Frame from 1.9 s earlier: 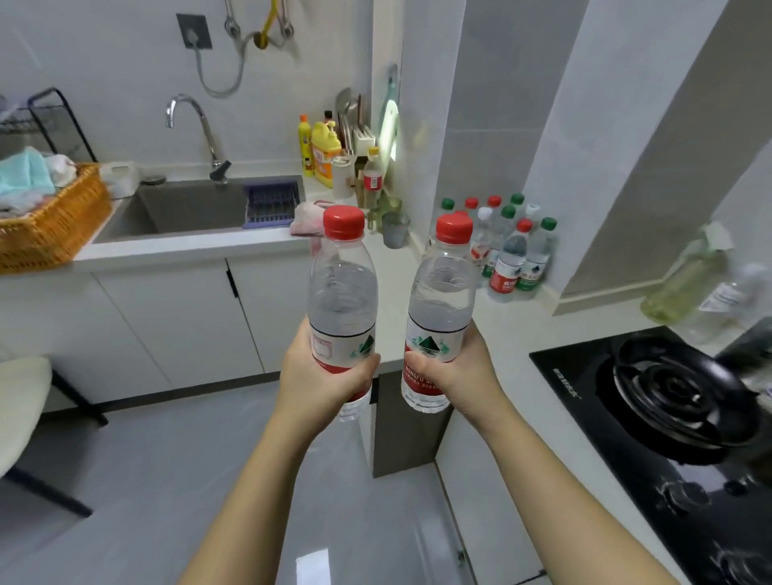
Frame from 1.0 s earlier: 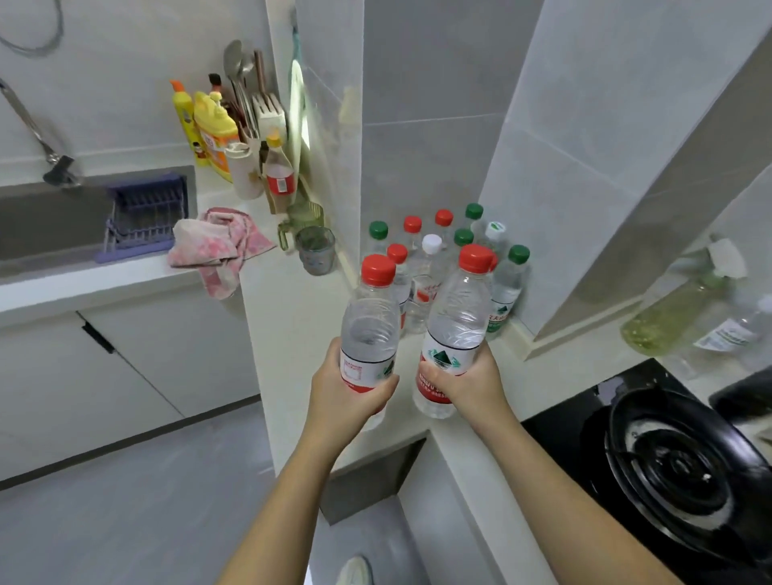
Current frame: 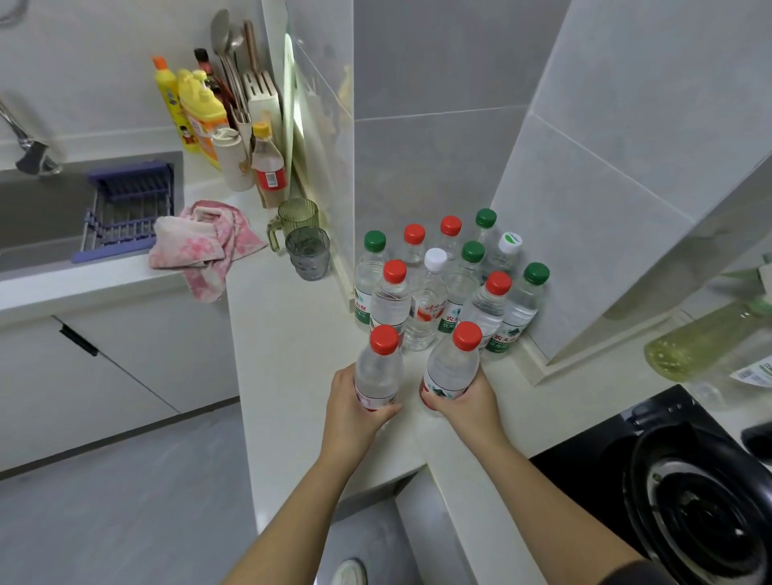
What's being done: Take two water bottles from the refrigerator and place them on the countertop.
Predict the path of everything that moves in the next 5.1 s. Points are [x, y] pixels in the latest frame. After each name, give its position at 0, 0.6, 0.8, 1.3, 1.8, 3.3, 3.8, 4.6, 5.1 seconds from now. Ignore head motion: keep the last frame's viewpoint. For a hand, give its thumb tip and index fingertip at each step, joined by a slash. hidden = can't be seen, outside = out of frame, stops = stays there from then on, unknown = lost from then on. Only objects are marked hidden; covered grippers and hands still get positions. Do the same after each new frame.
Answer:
small red-capped water bottle: [379, 374] [375, 374] [393, 357] [405, 344] [406, 345] [409, 353] [409, 346] stops
small red-capped water bottle: [452, 367] [451, 363] [449, 349] [447, 333] [447, 333] [452, 330] [456, 336] [444, 329] [444, 329]
left hand: [401, 407]/[373, 371] [393, 409]/[363, 376] [406, 394]/[380, 364] [417, 378]/[389, 353] [419, 376]/[394, 318] [365, 299]/[366, 293] [374, 295]/[373, 287] [364, 306]/[357, 295] [362, 376]/[339, 335]
right hand: [422, 395]/[443, 366] [420, 394]/[455, 369] [421, 378]/[454, 357] [441, 371]/[456, 363] [422, 360]/[492, 332] [472, 333]/[504, 322] [481, 335]/[515, 332] [477, 332]/[512, 326] [438, 388]/[468, 342]

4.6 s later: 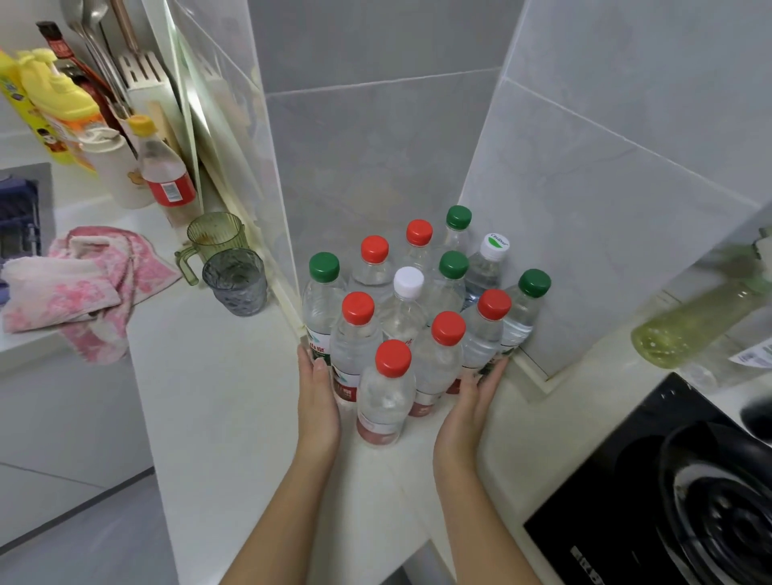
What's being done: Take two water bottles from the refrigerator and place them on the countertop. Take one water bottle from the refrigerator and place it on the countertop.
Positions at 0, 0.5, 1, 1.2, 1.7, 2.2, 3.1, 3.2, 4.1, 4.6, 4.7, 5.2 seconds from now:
left hand: [320, 351]/[309, 333] [334, 473]/[291, 411] outside unknown
right hand: [470, 365]/[507, 347] [438, 459]/[469, 390] outside outside unknown

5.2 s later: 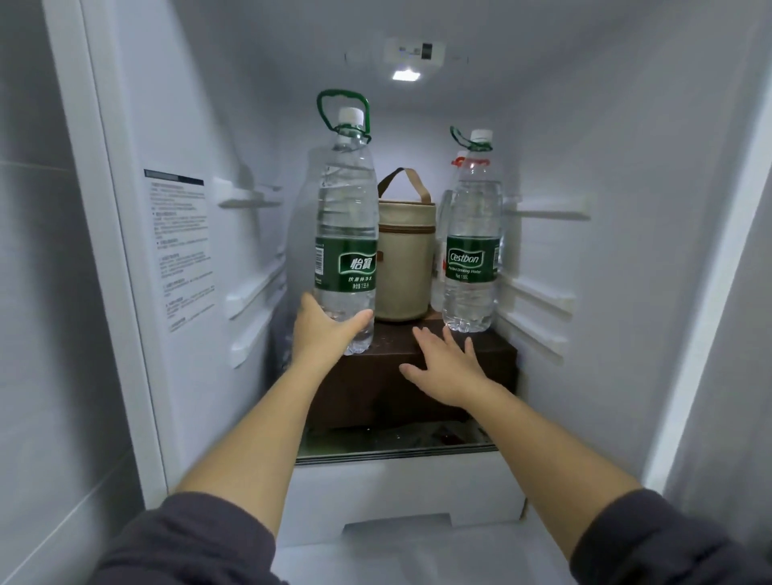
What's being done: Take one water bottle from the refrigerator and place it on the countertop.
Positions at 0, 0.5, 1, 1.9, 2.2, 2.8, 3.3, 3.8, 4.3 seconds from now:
large green-label water bottle with handle: [347, 239] [345, 238] [369, 231] [461, 333] [459, 464] [445, 496] [435, 492] [448, 522] outside
left hand: [373, 312]/[326, 296] [370, 316]/[325, 295] [379, 320]/[332, 279] [415, 436]/[381, 357] [414, 560]/[381, 458] outside/[387, 488] outside/[380, 490] outside/[394, 498] outside
right hand: [403, 359]/[417, 320] [316, 189]/[369, 181] [346, 194]/[399, 177] [514, 236]/[519, 235] [509, 371]/[506, 372] [482, 404]/[482, 395] [470, 412]/[455, 391] [493, 458]/[484, 450] outside

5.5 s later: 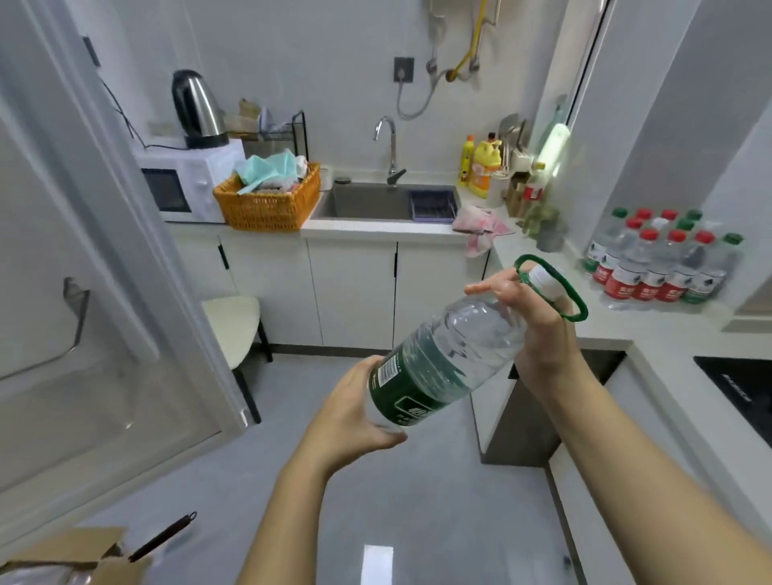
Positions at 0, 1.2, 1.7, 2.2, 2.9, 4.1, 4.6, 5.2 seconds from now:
large green-label water bottle with handle: [452, 353] [653, 286] [673, 273] [677, 277] [728, 278] [742, 276] [736, 279] [736, 279]
left hand: [406, 435]/[393, 358] [623, 341]/[607, 300] [659, 313]/[644, 293] [668, 318]/[655, 294] [707, 323]/[682, 305] [722, 325]/[692, 311] [701, 308]/[682, 284] [671, 324]/[649, 300]
right hand: [492, 284]/[483, 286] [692, 231]/[691, 233] [689, 221]/[698, 220] [682, 230]/[692, 227] [739, 228]/[749, 224] [758, 225]/[765, 222] [747, 274]/outside [714, 334]/[715, 317]

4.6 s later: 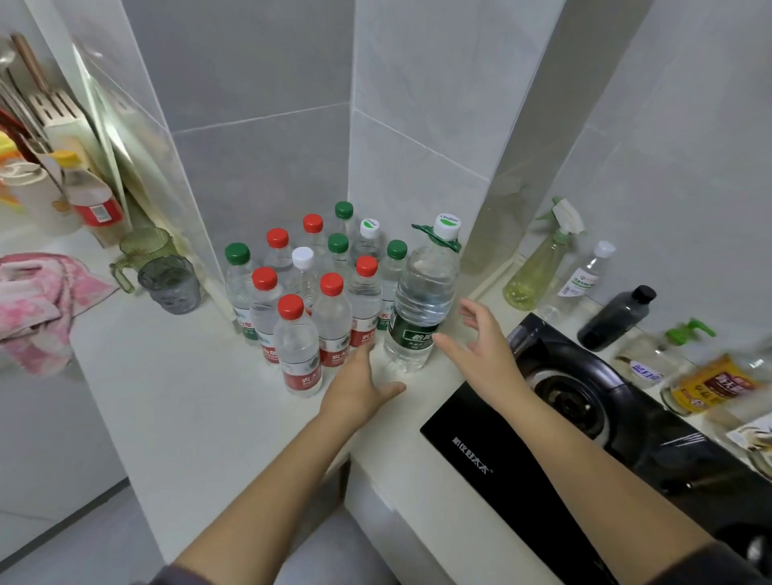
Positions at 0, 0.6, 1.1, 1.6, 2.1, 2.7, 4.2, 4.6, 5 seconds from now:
left hand: [403, 385]/[371, 337] outside/[329, 528] outside unknown
right hand: [433, 334]/[455, 299] [439, 513]/[427, 449] outside unknown

